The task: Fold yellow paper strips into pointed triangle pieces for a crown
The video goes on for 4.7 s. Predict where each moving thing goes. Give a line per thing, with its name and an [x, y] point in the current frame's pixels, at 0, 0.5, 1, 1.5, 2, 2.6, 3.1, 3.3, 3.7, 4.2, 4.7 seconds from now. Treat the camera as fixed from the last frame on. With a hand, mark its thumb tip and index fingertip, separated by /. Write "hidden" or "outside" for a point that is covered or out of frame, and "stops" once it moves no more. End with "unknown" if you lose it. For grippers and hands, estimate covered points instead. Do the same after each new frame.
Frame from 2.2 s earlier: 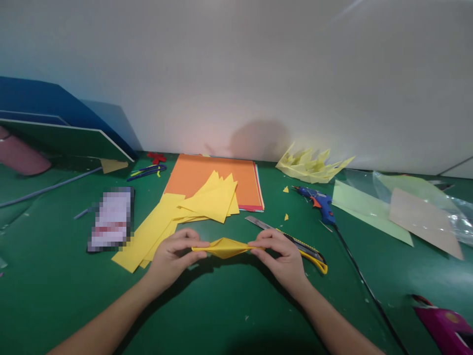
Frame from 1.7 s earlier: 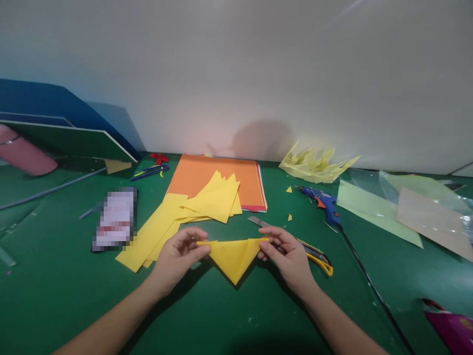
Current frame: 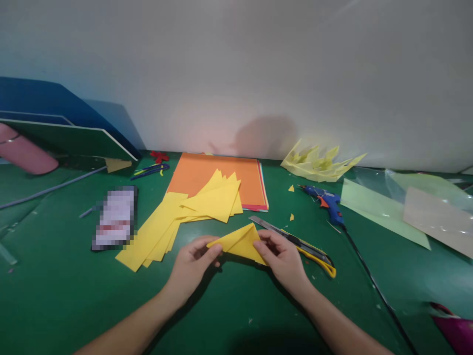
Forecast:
folded yellow paper triangle: [242, 244] [244, 242] [244, 247] [241, 252] [227, 255] [229, 255] [229, 254] [225, 248] [223, 245] stops
left hand: [227, 246]/[222, 244] [221, 243]/[215, 243] [217, 246]/[213, 240] [214, 243]/[216, 235] [223, 256]/[216, 243] [224, 264]/[226, 249] [223, 263]/[226, 245] [219, 258]/[222, 240] [219, 255]/[220, 234] [217, 251]/[216, 231] [220, 255]/[222, 234]
right hand: [252, 242]/[251, 240] [255, 241]/[255, 240] [256, 249]/[254, 246] [252, 250]/[250, 248] [241, 263]/[236, 239] [238, 265]/[236, 243] [237, 265]/[235, 240] [241, 258]/[239, 238] [252, 245]/[243, 238] [256, 239]/[255, 255] [251, 242]/[256, 258]

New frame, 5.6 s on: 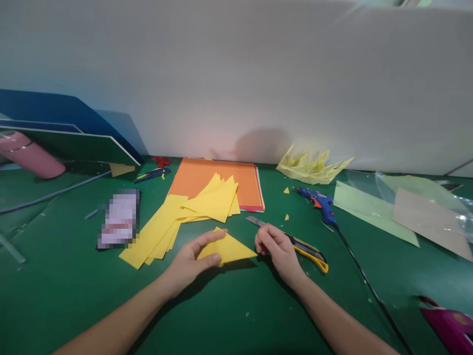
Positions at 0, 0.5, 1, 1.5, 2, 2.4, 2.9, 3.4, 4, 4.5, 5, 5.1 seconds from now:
folded yellow paper triangle: [227, 248] [228, 251] [230, 255] [231, 255] [229, 263] [230, 262] stops
left hand: [220, 256]/[225, 237] [220, 251]/[225, 236] [221, 258]/[222, 248] [219, 258]/[224, 243] [221, 256]/[221, 257] [219, 257]/[220, 259] [221, 257]/[223, 261] [220, 262]/[227, 269] [222, 266]/[224, 273] [220, 273]/[225, 277] [213, 293]/[230, 282] [213, 294]/[231, 280]
right hand: [259, 231]/[262, 246] [245, 250]/[244, 249] [240, 250]/[232, 242] [240, 251]/[229, 236] [241, 249]/[230, 245] [241, 250]/[230, 248] [241, 253]/[236, 260] [246, 258]/[236, 268] [244, 262]/[238, 273] [243, 263]/[239, 273] [243, 265]/[238, 274] [243, 265]/[234, 271]

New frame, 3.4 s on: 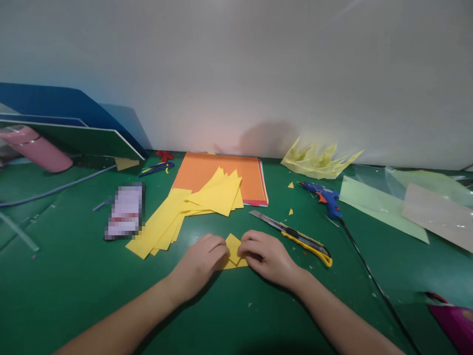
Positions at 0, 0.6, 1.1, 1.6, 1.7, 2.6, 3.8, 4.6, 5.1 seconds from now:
folded yellow paper triangle: [233, 253] [233, 253] [233, 254] [232, 252] [231, 252] [232, 253] [231, 250] [236, 243] [236, 243]
yellow utility knife: [295, 235] [295, 235] [295, 235] [295, 235] [295, 235] [295, 235] [295, 235] [286, 229] [301, 217]
left hand: [223, 254]/[229, 261] [225, 258]/[226, 265] [223, 265]/[228, 269] [216, 284]/[233, 274] [216, 285]/[233, 272] [218, 281]/[233, 270] [224, 234]/[232, 234] [229, 201]/[234, 205] [228, 202]/[235, 208]
right hand: [249, 251]/[239, 260] [246, 255]/[240, 265] [245, 256]/[242, 265] [245, 257]/[241, 266] [245, 257]/[237, 263] [247, 251]/[232, 253] [233, 263]/[229, 251] [295, 234]/[284, 226] [277, 230]/[266, 220]

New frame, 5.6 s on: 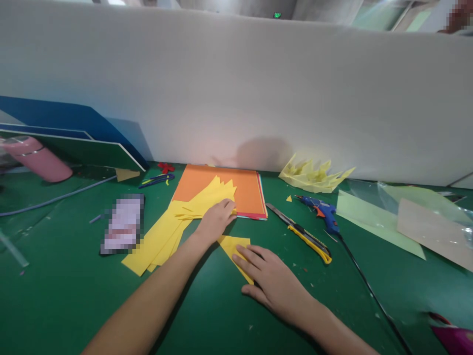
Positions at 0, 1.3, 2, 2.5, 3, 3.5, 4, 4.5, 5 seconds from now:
folded yellow paper triangle: [236, 251] [241, 241] [242, 243] [242, 243] [241, 243] [241, 242] [241, 240] [240, 229] [242, 228]
stack of colored paper with orange top sheet: [221, 189] hidden [222, 185] [222, 183] [222, 184] [221, 180] [218, 178] [222, 188] [221, 189]
right hand: [237, 290]/[230, 259] [238, 280]/[236, 245] [237, 281]/[236, 246] [237, 280]/[236, 245] [238, 281]/[236, 245] [237, 281]/[235, 245] [237, 277]/[235, 244] [236, 250]/[234, 227] [241, 242]/[238, 229]

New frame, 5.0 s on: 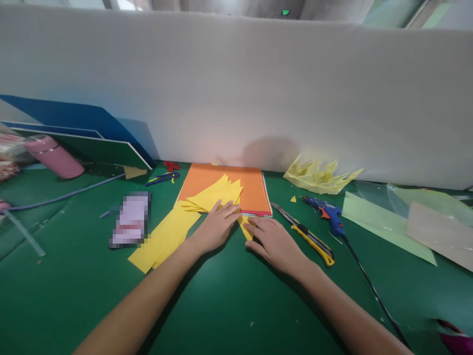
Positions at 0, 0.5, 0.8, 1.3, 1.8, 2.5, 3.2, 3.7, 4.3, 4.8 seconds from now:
yellow paper square with diagonal crease: [215, 196] [216, 200] [216, 202] [216, 266] [214, 267] [213, 259] [211, 269] [229, 252] [222, 260] [225, 270]
left hand: [232, 222]/[244, 219] [232, 264]/[238, 255] [227, 247]/[219, 229] [213, 231]/[213, 229] [202, 224]/[211, 229] [193, 222]/[207, 224] [192, 228]/[206, 234] [211, 236]/[217, 235] [213, 242]/[201, 221] [222, 255]/[215, 234]
right hand: [245, 240]/[242, 227] [229, 219]/[219, 207] [231, 219]/[224, 218] [240, 253]/[231, 242] [261, 245]/[242, 236] [229, 277]/[223, 243] [232, 278]/[227, 272] [254, 242]/[255, 244] [253, 257]/[240, 257] [237, 282]/[227, 276]

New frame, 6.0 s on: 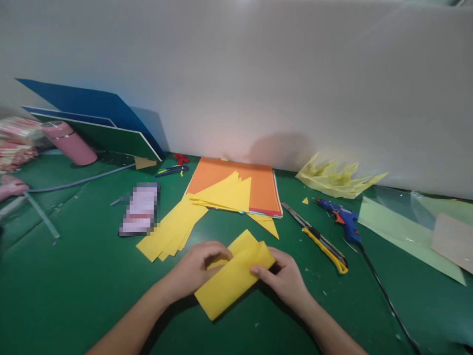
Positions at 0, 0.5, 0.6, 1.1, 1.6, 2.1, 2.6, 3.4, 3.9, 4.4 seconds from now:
yellow paper square with diagonal crease: [235, 275] [235, 281] [237, 274] [245, 271] [247, 270] [247, 270] [249, 286] [244, 276] [233, 263] [232, 263]
left hand: [230, 265]/[233, 267] [237, 269]/[225, 259] [238, 268]/[223, 251] [249, 270]/[234, 255] [246, 262]/[234, 258] [240, 260]/[234, 256] [242, 271]/[248, 256] [238, 261]/[239, 239] [229, 249]/[231, 232] [231, 257]/[230, 234]
right hand: [249, 266]/[247, 263] [248, 265]/[251, 260] [258, 260]/[257, 240] [250, 256]/[245, 236] [248, 258]/[242, 253] [247, 259]/[243, 253] [258, 246]/[257, 252] [255, 246]/[252, 236] [238, 274]/[224, 254] [237, 274]/[225, 261]

